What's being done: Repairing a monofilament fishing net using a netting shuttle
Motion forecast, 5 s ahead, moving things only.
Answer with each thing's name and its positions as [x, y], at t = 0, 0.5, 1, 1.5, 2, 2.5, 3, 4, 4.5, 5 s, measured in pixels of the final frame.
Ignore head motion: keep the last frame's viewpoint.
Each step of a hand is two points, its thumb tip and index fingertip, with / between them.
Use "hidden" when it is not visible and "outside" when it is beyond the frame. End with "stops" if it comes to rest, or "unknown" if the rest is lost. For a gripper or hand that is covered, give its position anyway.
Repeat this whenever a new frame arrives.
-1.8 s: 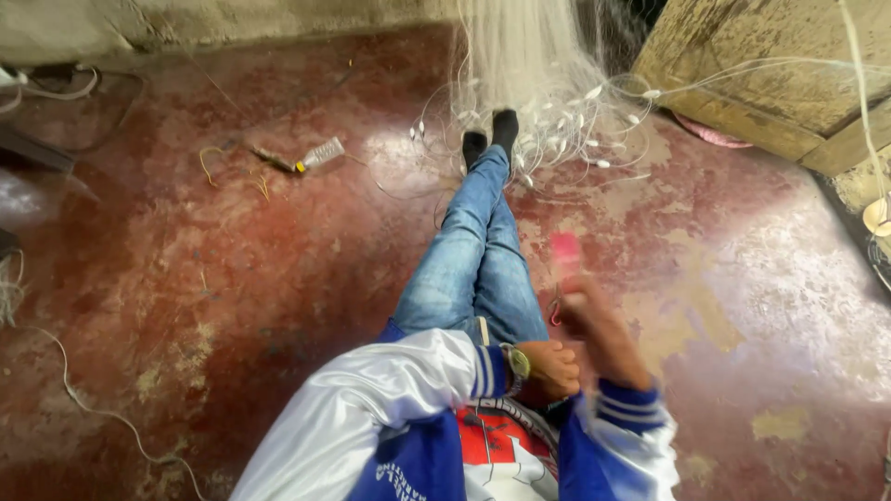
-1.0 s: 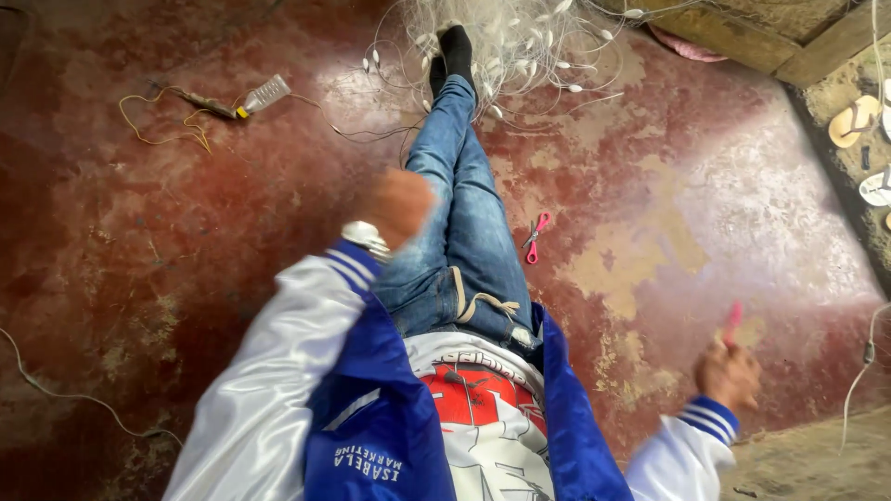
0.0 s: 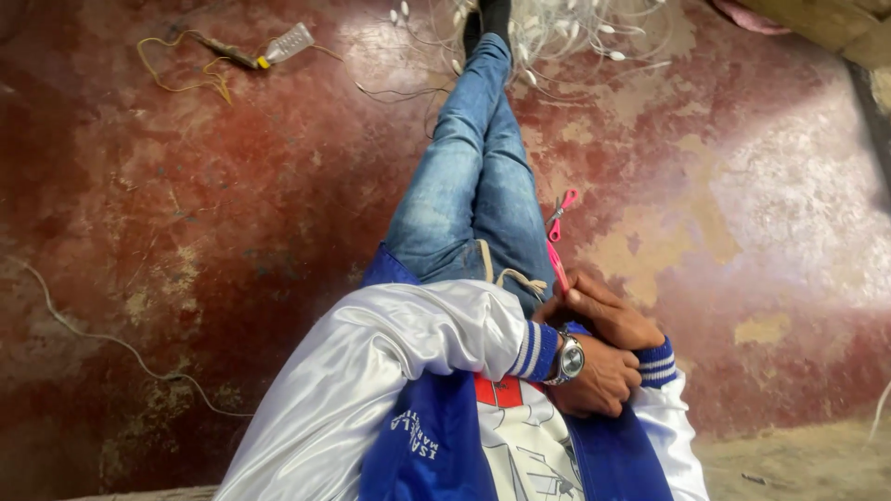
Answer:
pink netting shuttle: [558, 270] [819, 330] [716, 347] [571, 192] [518, 241] [533, 260] [562, 278] [548, 260] [549, 257] [500, 237]
left hand: [593, 409]/[597, 402] [607, 405]/[618, 395] [615, 396]/[660, 368] [519, 288]/[531, 238] [518, 232]/[541, 239] [536, 251]/[538, 237] [550, 279]/[558, 284] [535, 255]/[541, 260] [535, 260]/[541, 262] [500, 219]/[505, 212]
right hand: [575, 292]/[561, 297] [746, 301]/[734, 305] [711, 352]/[708, 361] [576, 223]/[563, 220] [568, 303]/[561, 295] [550, 293]/[548, 286] [581, 270]/[586, 274] [562, 257]/[575, 259] [561, 255]/[559, 258] [525, 276]/[522, 274]

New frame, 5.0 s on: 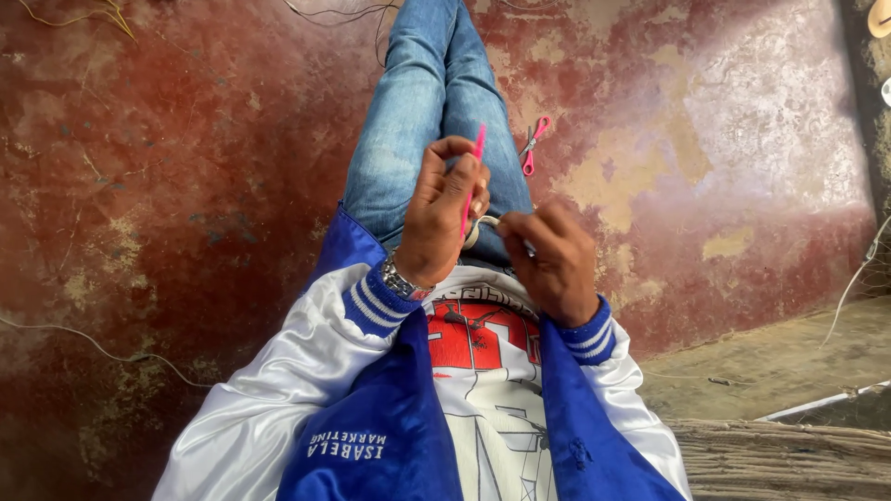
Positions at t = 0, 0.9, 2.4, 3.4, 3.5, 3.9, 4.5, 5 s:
pink netting shuttle: [472, 184] [460, 173] [519, 198] [500, 175] [516, 191] [526, 198] [488, 183] [527, 206]
left hand: [471, 162]/[475, 153] [459, 155]/[466, 152] [507, 192]/[512, 202] [490, 175]/[493, 177] [505, 188]/[509, 193] [512, 201]/[517, 202] [483, 169]/[487, 166] [520, 205]/[517, 213]
right hand: [505, 227]/[500, 224] [476, 253]/[476, 252] [531, 199]/[540, 201] [514, 206]/[521, 206] [528, 198]/[536, 197] [546, 191]/[538, 196] [508, 214]/[510, 216] [543, 193]/[533, 202]

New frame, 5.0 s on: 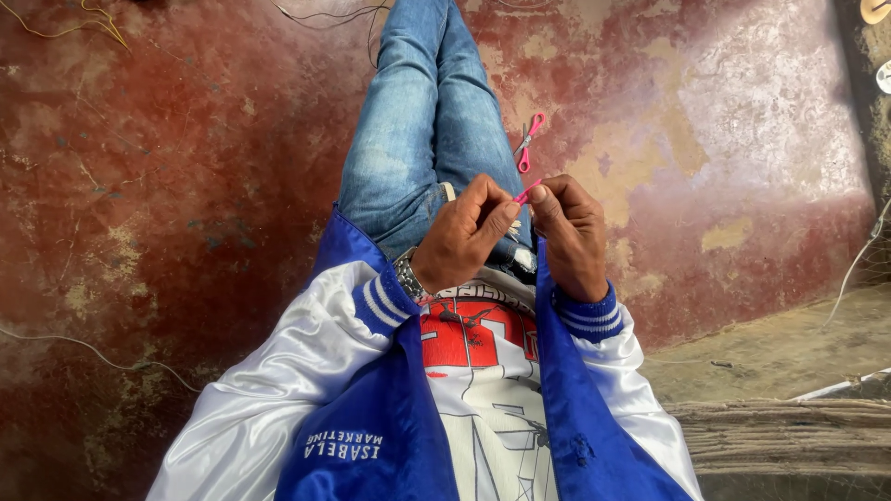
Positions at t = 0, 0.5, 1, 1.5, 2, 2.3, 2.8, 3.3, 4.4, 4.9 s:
pink netting shuttle: [519, 200] [457, 169] [511, 200] [469, 167] [508, 186] [519, 202] [443, 159] [518, 195] [512, 193] [472, 168]
left hand: [512, 199]/[510, 208] [448, 150]/[462, 154] [499, 189]/[503, 204] [461, 162]/[473, 160] [495, 181]/[497, 183] [518, 206]/[510, 211] [436, 144]/[447, 144] [506, 193]/[508, 203] [501, 187]/[505, 201] [466, 159]/[477, 160]
right hand: [536, 187]/[526, 197] [475, 241]/[476, 240] [528, 185]/[538, 187] [489, 220]/[484, 217] [514, 197]/[521, 198] [533, 189]/[533, 194] [466, 252]/[462, 245] [532, 182]/[536, 184] [527, 184]/[534, 185] [488, 223]/[485, 223]

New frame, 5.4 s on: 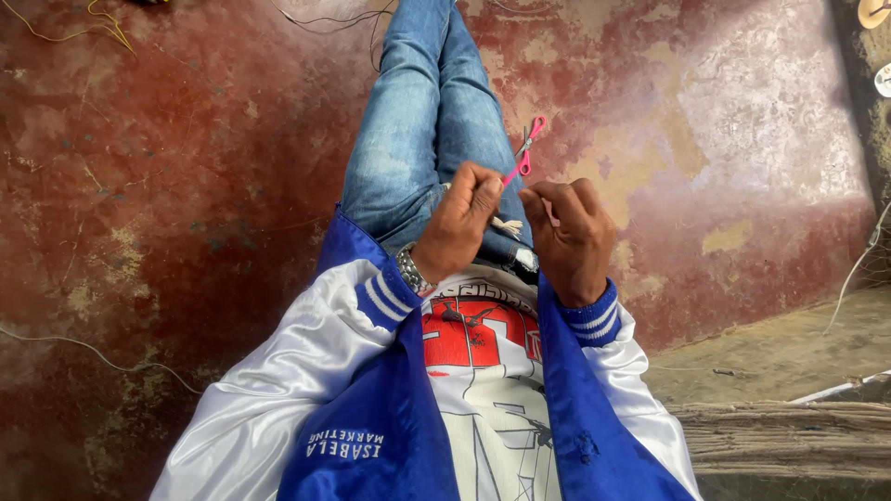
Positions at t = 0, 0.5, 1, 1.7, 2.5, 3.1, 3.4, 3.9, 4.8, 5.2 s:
pink netting shuttle: [505, 181] [517, 190] [468, 171] [497, 171] [521, 191] [456, 165] [497, 169] [519, 186] [515, 193] [477, 165]
left hand: [497, 181]/[502, 186] [510, 197]/[511, 196] [465, 154]/[469, 149] [491, 178]/[500, 178] [512, 196]/[512, 200] [452, 148]/[463, 147] [486, 171]/[491, 171] [510, 192]/[506, 197] [508, 188]/[508, 199] [473, 160]/[480, 157]
right hand: [524, 192]/[531, 195] [531, 182]/[526, 191] [498, 218]/[499, 217] [520, 186]/[514, 193] [536, 180]/[540, 184] [470, 240]/[473, 237] [508, 194]/[516, 198] [531, 186]/[525, 192] [532, 177]/[539, 181] [498, 206]/[493, 206]

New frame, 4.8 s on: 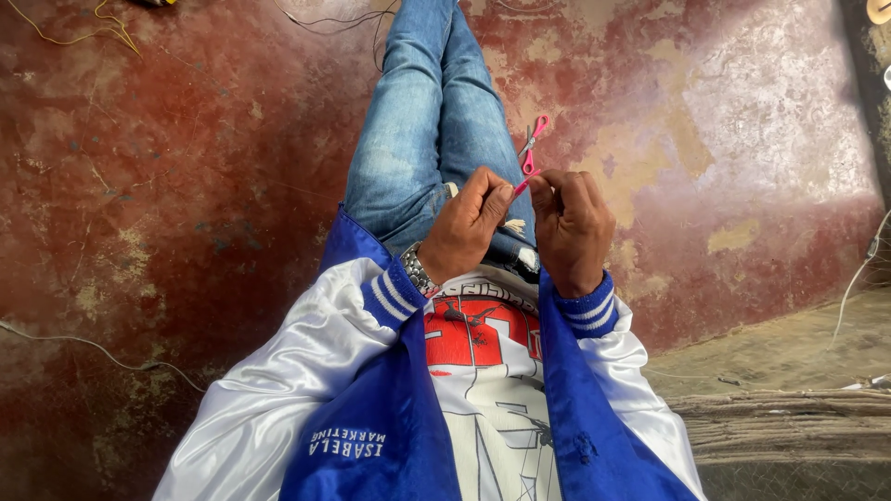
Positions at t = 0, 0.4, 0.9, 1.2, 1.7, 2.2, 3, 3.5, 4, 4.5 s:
pink netting shuttle: [517, 192] [479, 164] [503, 170] [520, 191] [457, 163] [520, 187] [475, 178] [519, 186] [500, 170] [521, 188]
left hand: [510, 188]/[509, 198] [474, 160]/[481, 157] [491, 171]/[497, 176] [521, 198]/[514, 198] [452, 147]/[463, 145] [509, 189]/[512, 198] [473, 158]/[478, 158] [514, 191]/[513, 193] [493, 173]/[498, 174] [513, 190]/[516, 189]
right hand: [534, 176]/[540, 181] [499, 206]/[495, 205] [518, 188]/[525, 188] [538, 176]/[535, 182] [475, 243]/[475, 240] [534, 176]/[538, 181] [502, 203]/[507, 206] [538, 176]/[532, 185] [553, 171]/[566, 186] [538, 168]/[606, 189]

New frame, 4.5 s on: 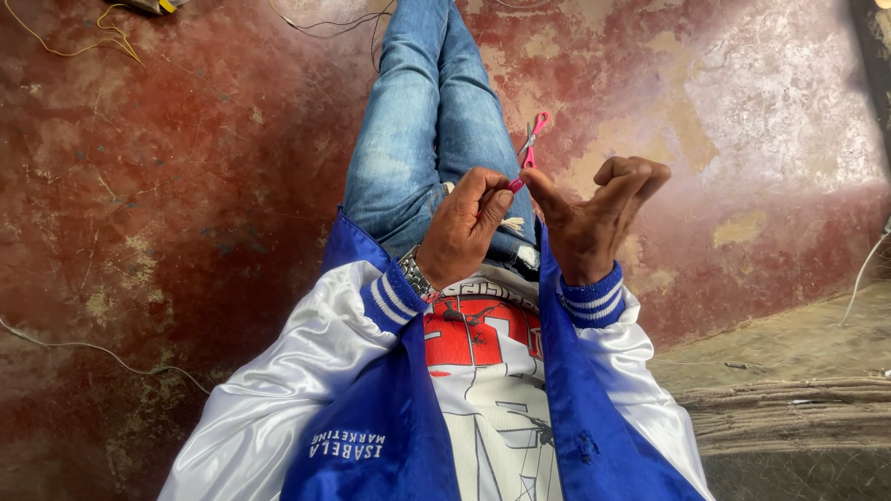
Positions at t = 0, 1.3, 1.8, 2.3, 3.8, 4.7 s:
pink netting shuttle: [514, 186] [513, 188] [440, 161] [506, 185] [485, 171] [473, 165]
left hand: [506, 188]/[509, 187] [509, 194]/[507, 197] [434, 147]/[448, 145] [495, 181]/[499, 193] [481, 175]/[487, 171] [461, 162]/[471, 159]
right hand: [530, 166]/[599, 185] [533, 167]/[534, 171] [467, 234]/[473, 235] [522, 173]/[526, 178] [507, 180]/[504, 186] [469, 208]/[475, 205]

